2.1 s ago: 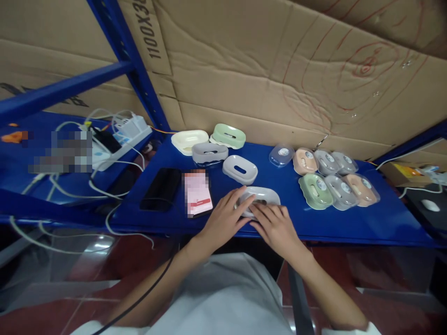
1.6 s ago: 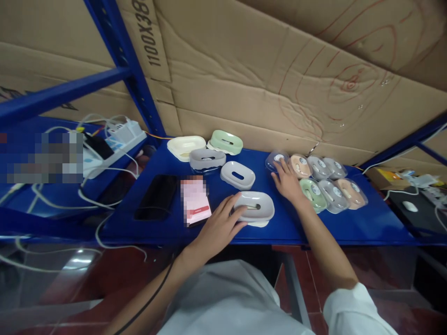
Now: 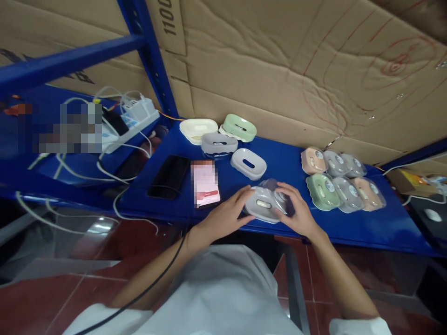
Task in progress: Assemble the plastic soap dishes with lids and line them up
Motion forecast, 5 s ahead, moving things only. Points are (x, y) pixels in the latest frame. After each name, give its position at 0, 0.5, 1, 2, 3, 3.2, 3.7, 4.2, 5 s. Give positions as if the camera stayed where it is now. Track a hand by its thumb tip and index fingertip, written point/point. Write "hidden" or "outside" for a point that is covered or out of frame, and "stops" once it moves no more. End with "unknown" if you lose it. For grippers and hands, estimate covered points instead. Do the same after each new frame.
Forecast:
grey slotted soap dish tray: (264, 204) (266, 203) (263, 204) (261, 204) (265, 207) (266, 206) (280, 201) (296, 160) (296, 160)
clear soap dish lid: (277, 196) (291, 173) (264, 201) (262, 202) (265, 204) (266, 203) (280, 199) (296, 158) (296, 158)
clear soap dish lid: hidden hidden (292, 165) (292, 165) (293, 163) (281, 157) (261, 148) stops
grey slotted soap dish tray: (249, 164) (249, 164) (249, 164) (249, 164) (249, 164) (249, 164) (249, 164) (245, 164) (258, 195)
left hand: (253, 216)/(259, 191) (253, 217)/(258, 200) (253, 216)/(257, 185) (250, 216)/(259, 190) (250, 217)/(260, 194) (250, 218)/(260, 194) (251, 214)/(259, 190) (250, 210)/(257, 187) (250, 212)/(258, 199)
right hand: (274, 211)/(275, 193) (285, 187)/(286, 170) (269, 219)/(257, 209) (264, 221)/(253, 208) (292, 175)/(292, 168) (284, 167)/(283, 160) (277, 212)/(283, 187) (250, 181)/(245, 173) (244, 140)/(239, 127)

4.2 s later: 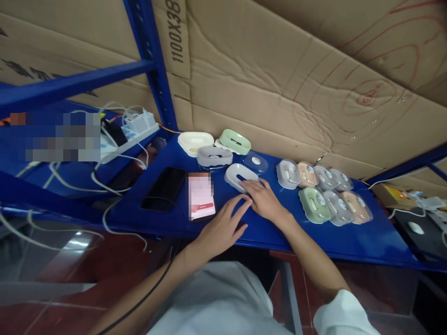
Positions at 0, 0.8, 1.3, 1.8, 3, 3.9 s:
clear soap dish lid: (256, 163) (256, 163) (256, 163) (256, 163) (256, 163) (262, 181)
grey slotted soap dish tray: (241, 178) (253, 209) (247, 210) (251, 208) (257, 197) (254, 211)
cream soap dish base: (196, 142) (196, 142) (192, 143) (224, 143) (256, 200) (253, 212)
left hand: (245, 224)/(252, 202) (245, 226)/(253, 213) (244, 226)/(250, 217) (243, 223)/(250, 215) (250, 216)/(258, 210) (241, 225)/(245, 213)
right hand: (245, 195)/(241, 187) (240, 156)/(236, 143) (194, 147)/(194, 140) (229, 160)/(227, 155) (268, 211)/(264, 196) (264, 191)/(265, 176)

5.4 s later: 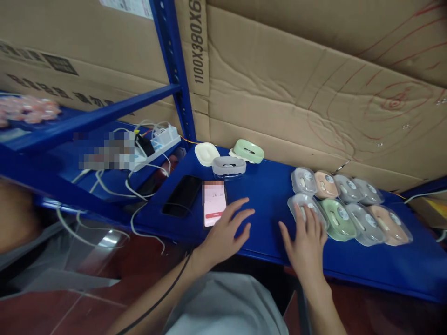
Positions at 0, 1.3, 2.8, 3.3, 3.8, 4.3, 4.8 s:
cream soap dish base: (207, 154) (212, 150) hidden (268, 211) (268, 211) (268, 222) hidden
green slotted soap dish tray: (249, 151) (263, 167) (276, 208) (269, 211) (269, 211) (268, 222) (266, 222)
clear soap dish lid: hidden hidden hidden hidden (250, 155) (273, 176) (267, 219)
left hand: (248, 220)/(256, 209) (212, 157)/(214, 155) (256, 234)/(265, 221) (251, 238)/(271, 226) (247, 241)/(271, 232) (254, 238)/(268, 225) (254, 233)/(262, 217)
right hand: (282, 222)/(293, 204) (265, 177)/(268, 174) (271, 229)/(268, 212) (255, 165)/(255, 148) (250, 162)/(252, 150) (277, 191)/(279, 174) (268, 244)/(268, 221)

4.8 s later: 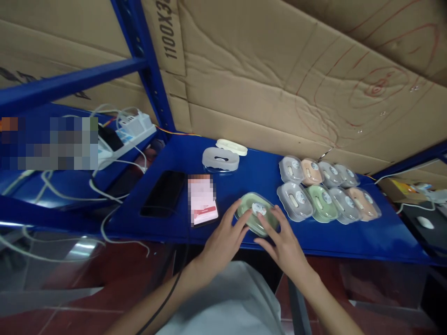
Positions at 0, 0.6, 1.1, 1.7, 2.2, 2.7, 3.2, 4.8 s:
green slotted soap dish tray: (257, 214) (259, 214) (261, 210) (260, 204) (255, 200) (267, 170) (271, 163) (272, 164)
clear soap dish lid: (258, 211) (259, 212) (262, 209) (260, 202) (256, 197) (268, 168) (271, 161) (273, 163)
clear soap dish lid: hidden hidden hidden hidden hidden hidden (222, 172) (217, 136)
cream soap dish base: (231, 146) (231, 146) (231, 146) (231, 146) (231, 146) (231, 146) (231, 146) (228, 161)
left hand: (245, 226)/(252, 209) (247, 227)/(251, 215) (250, 224)/(258, 209) (252, 223)/(255, 203) (245, 212)/(255, 195) (249, 218)/(261, 203) (202, 173)/(198, 155) (221, 146)/(210, 132)
right hand: (259, 235)/(258, 214) (269, 236)/(260, 220) (275, 233)/(264, 217) (269, 222)/(263, 204) (260, 217)/(255, 198) (263, 177)/(267, 164) (268, 174)/(266, 158) (237, 168)/(235, 163)

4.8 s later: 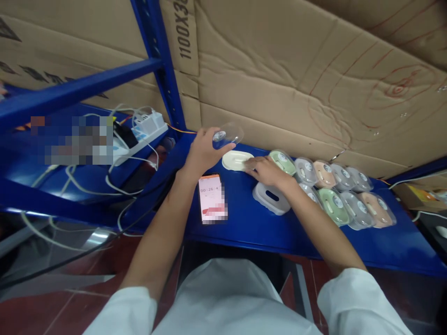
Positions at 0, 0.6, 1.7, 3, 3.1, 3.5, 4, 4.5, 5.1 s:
grey slotted soap dish tray: (271, 197) (241, 167) (248, 168) (246, 166) stops
clear soap dish lid: (228, 136) (228, 139) (248, 165) stops
cream soap dish base: (237, 161) (230, 179) hidden hidden hidden hidden hidden hidden hidden
left hand: (232, 146)/(221, 132) (232, 148)/(222, 135) (244, 177)/(247, 157) (244, 175)/(245, 155) (244, 175)/(245, 156) stops
right hand: (245, 168)/(244, 163) (247, 178)/(240, 172) (252, 179)/(257, 158) (252, 178)/(258, 156) (253, 178)/(259, 156) (253, 179)/(260, 155) (254, 177)/(263, 154) (254, 177)/(257, 158) (267, 170)/(273, 156)

